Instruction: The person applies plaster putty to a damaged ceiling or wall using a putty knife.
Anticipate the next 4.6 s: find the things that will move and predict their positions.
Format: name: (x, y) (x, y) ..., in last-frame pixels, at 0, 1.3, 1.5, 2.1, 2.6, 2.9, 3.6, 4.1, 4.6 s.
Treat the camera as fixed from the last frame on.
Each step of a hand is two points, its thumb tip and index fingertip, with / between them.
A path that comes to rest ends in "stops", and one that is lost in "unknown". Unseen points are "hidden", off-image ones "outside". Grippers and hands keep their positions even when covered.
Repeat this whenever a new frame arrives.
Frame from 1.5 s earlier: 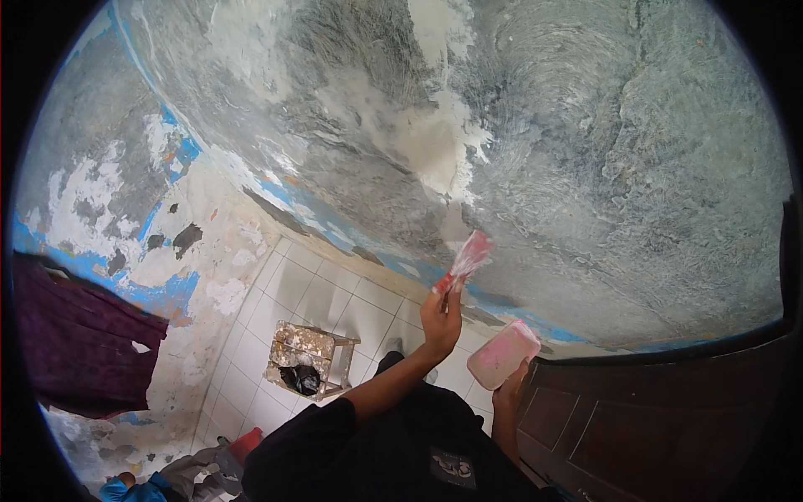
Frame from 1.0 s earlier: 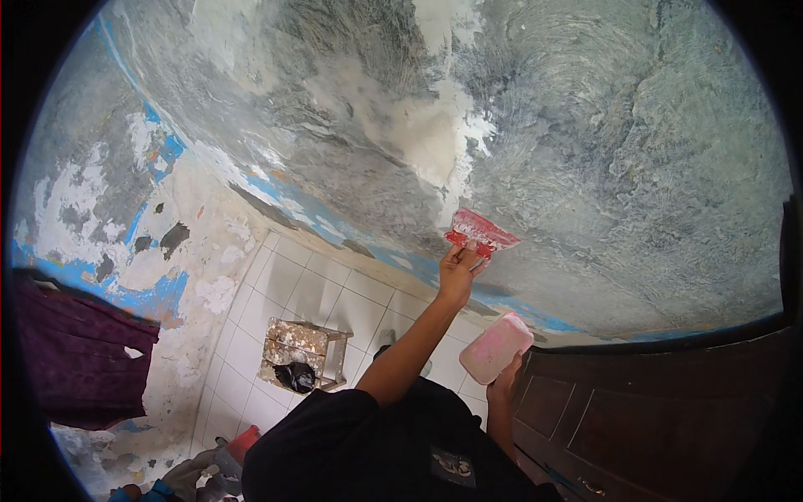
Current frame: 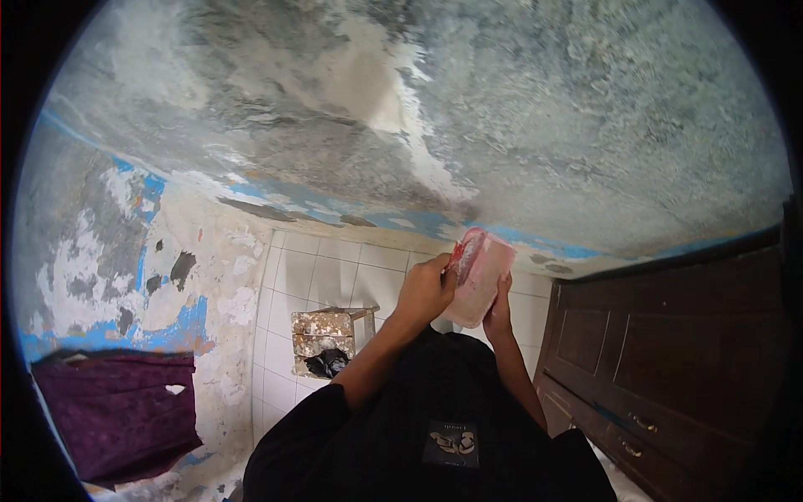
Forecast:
red plastic putty knife: (465, 255) (475, 276) (476, 276) (458, 273) (421, 235) (423, 228) (436, 196) (421, 234) (431, 212)
pink plastic putty tray: (478, 279) (477, 281) (477, 281) (486, 276) (504, 273) (499, 275) stops
left hand: (452, 272)/(450, 264) (462, 285)/(457, 282) (462, 284)/(459, 278) (441, 269)/(448, 266) (413, 246)/(413, 241) (419, 239)/(418, 234) (448, 198)/(452, 200) (430, 242)/(433, 238) (445, 215)/(444, 214)
right hand: (504, 276)/(499, 261) (505, 278)/(499, 262) (505, 278)/(499, 261) (513, 276)/(499, 261) (536, 276)/(526, 262) (531, 277)/(521, 262) stops

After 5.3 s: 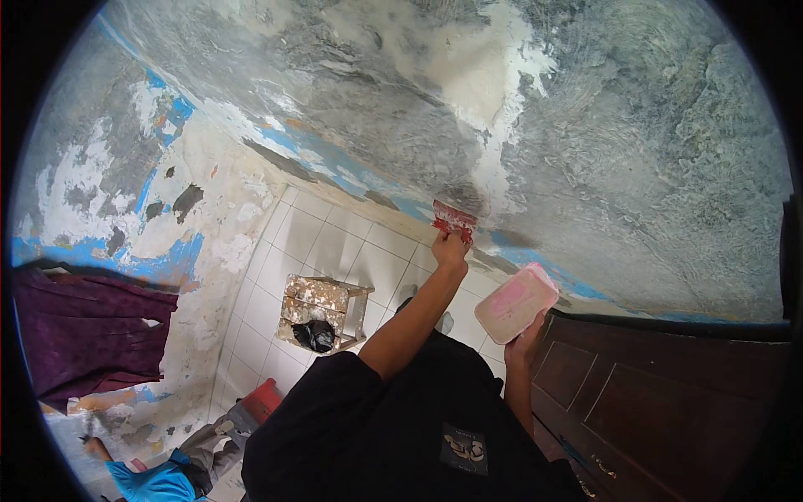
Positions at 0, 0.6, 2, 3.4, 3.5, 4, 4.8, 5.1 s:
red plastic putty knife: (454, 220) (496, 223) (493, 204) (464, 230) (459, 222) (539, 207) (506, 184) (550, 208)
pink plastic putty tray: (517, 302) (523, 307) (524, 310) (523, 310) (525, 310) (510, 296) (527, 308) (497, 302)
left hand: (461, 229)/(458, 227) (501, 237)/(500, 237) (514, 215)/(512, 211) (483, 239)/(475, 232) (475, 224)/(465, 214) (566, 225)/(560, 212) (524, 195)/(519, 185) (561, 243)/(563, 229)

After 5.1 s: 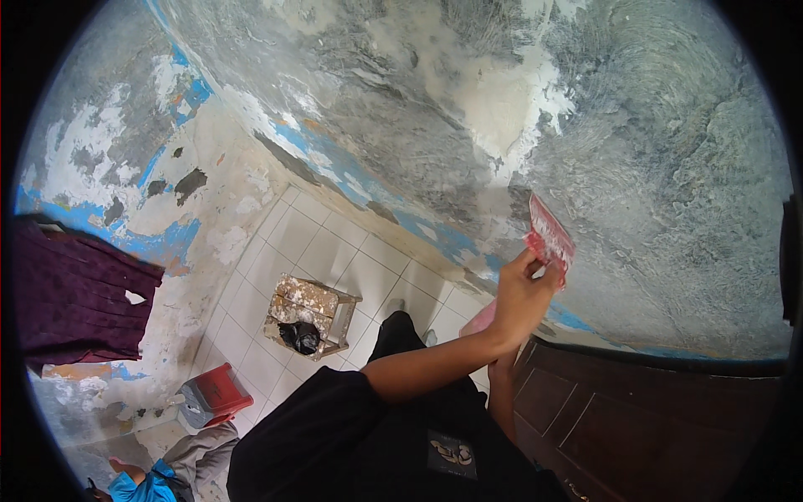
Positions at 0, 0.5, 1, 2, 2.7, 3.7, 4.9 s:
red plastic putty knife: (550, 236) (478, 300) (455, 277) (409, 256) (415, 259) (484, 300) (524, 259)
pink plastic putty tray: (486, 323) (491, 320) (464, 297) (410, 272) (419, 273) (500, 310) (555, 347)
left hand: (556, 270)/(559, 257) (467, 308)/(470, 303) (441, 289)/(439, 285) (401, 265)/(408, 257) (401, 268)/(400, 265) (467, 310)/(471, 302) (514, 250)/(518, 249)
right hand: (526, 330)/(516, 315) (521, 321)/(504, 304) (488, 303)/(480, 286) (431, 277)/(439, 268) (442, 283)/(445, 271) (524, 323)/(519, 309) (578, 358)/(569, 340)

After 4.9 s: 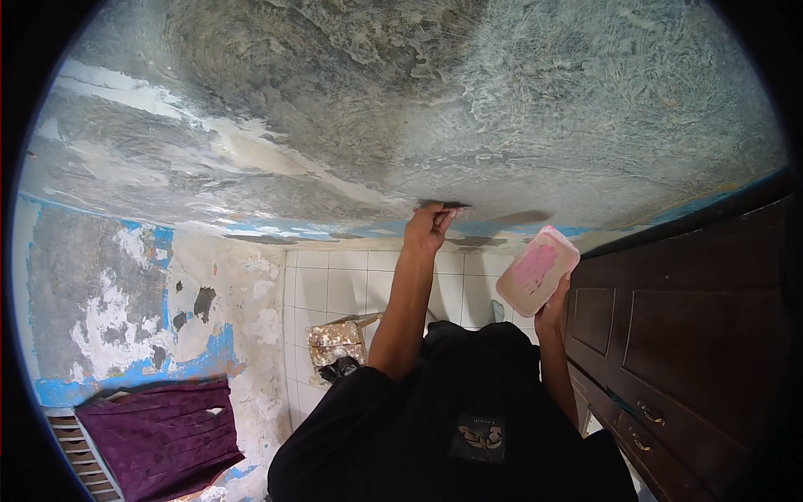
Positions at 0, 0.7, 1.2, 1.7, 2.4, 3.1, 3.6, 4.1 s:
red plastic putty knife: (448, 210) (427, 239) (403, 222) (400, 222) (402, 242) (460, 220) (472, 213) (480, 248)
pink plastic putty tray: (537, 272) (527, 271) (525, 270) (522, 269) (521, 280) (534, 280) (560, 285) (559, 283)
left hand: (433, 208)/(437, 205) (424, 247)/(428, 242) (398, 244)/(400, 235) (401, 222)/(404, 216) (402, 249)/(406, 245) (466, 246)/(466, 241) (480, 210)/(480, 209) (486, 259)/(487, 253)

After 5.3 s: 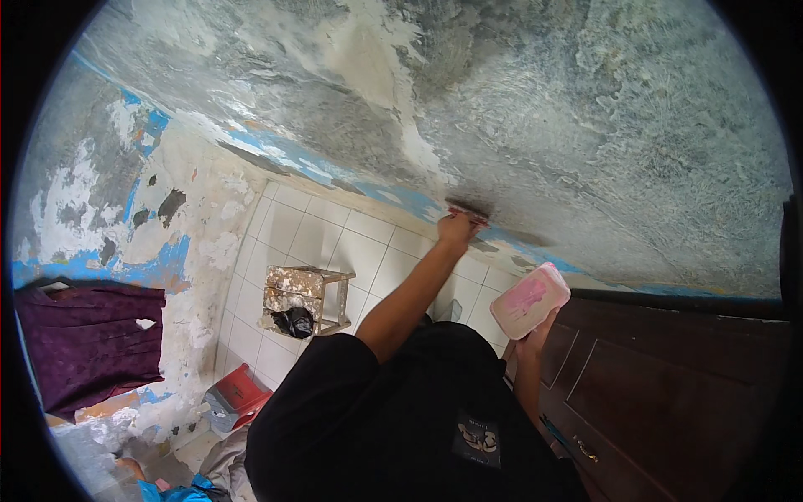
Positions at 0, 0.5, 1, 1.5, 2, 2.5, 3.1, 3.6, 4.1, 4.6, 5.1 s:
red plastic putty knife: (468, 215) (481, 233) (484, 200) (445, 204) (470, 184) (482, 183) (449, 235) (452, 264) (463, 266) (471, 266) (452, 262)
pink plastic putty tray: (529, 301) (516, 300) (511, 311) (519, 300) (506, 298) (502, 292) (503, 294) (469, 280) stops
left hand: (473, 214)/(477, 213) (482, 244)/(483, 241) (491, 203)/(492, 207) (452, 233)/(447, 219) (485, 205)/(475, 183) (472, 200)/(471, 197) (437, 243)/(440, 240) (441, 269)/(441, 261) (454, 277)/(447, 273) (460, 279)/(454, 275) (440, 264)/(440, 265)
right hand: (558, 310)/(547, 292) (545, 306)/(533, 290) (540, 316)/(526, 299) (548, 305)/(536, 290) (535, 301)/(521, 287) (531, 295)/(521, 283) (534, 299)/(518, 283) (503, 281)/(494, 266) (494, 281)/(486, 266) (497, 278)/(484, 263) (505, 279)/(487, 263)

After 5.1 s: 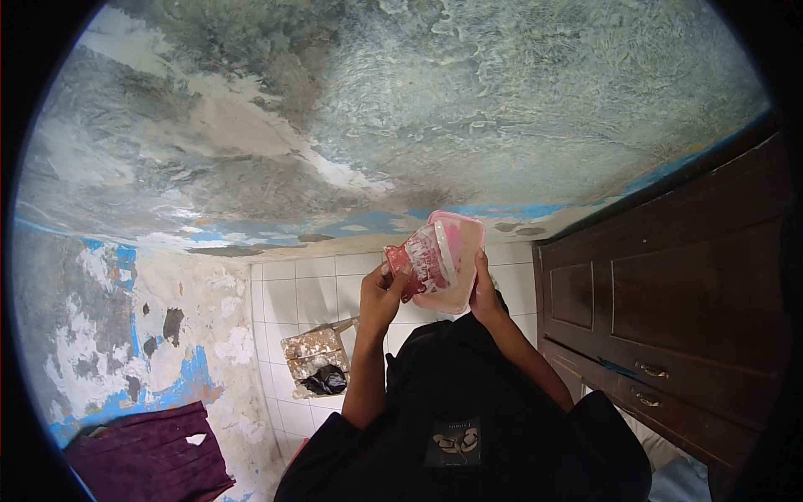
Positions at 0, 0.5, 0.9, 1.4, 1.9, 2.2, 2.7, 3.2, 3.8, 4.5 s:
red plastic putty knife: (422, 261) (447, 268) (454, 244) (466, 220) (481, 193) (485, 179) (455, 216) (474, 191) (455, 217) (506, 228)
pink plastic putty tray: (452, 262) (486, 262) (529, 253) (570, 252) (574, 252) (573, 254) (566, 257) (571, 261) (565, 259) (567, 266)
left hand: (410, 269)/(412, 269) (437, 280)/(438, 277) (453, 261)/(454, 253) (470, 232)/(469, 226) (469, 187)/(471, 186) (479, 189)/(477, 186) (461, 227)/(463, 222) (472, 201)/(470, 194) (459, 225)/(458, 220) (507, 240)/(508, 235)
right hand: (483, 251)/(462, 245) (514, 260)/(493, 249) (562, 253)/(540, 240) (601, 254)/(581, 241) (603, 253)/(584, 241) (603, 255)/(584, 242) (599, 259)/(578, 247) (601, 262)/(581, 248) (594, 257)/(574, 246) (596, 263)/(576, 251)

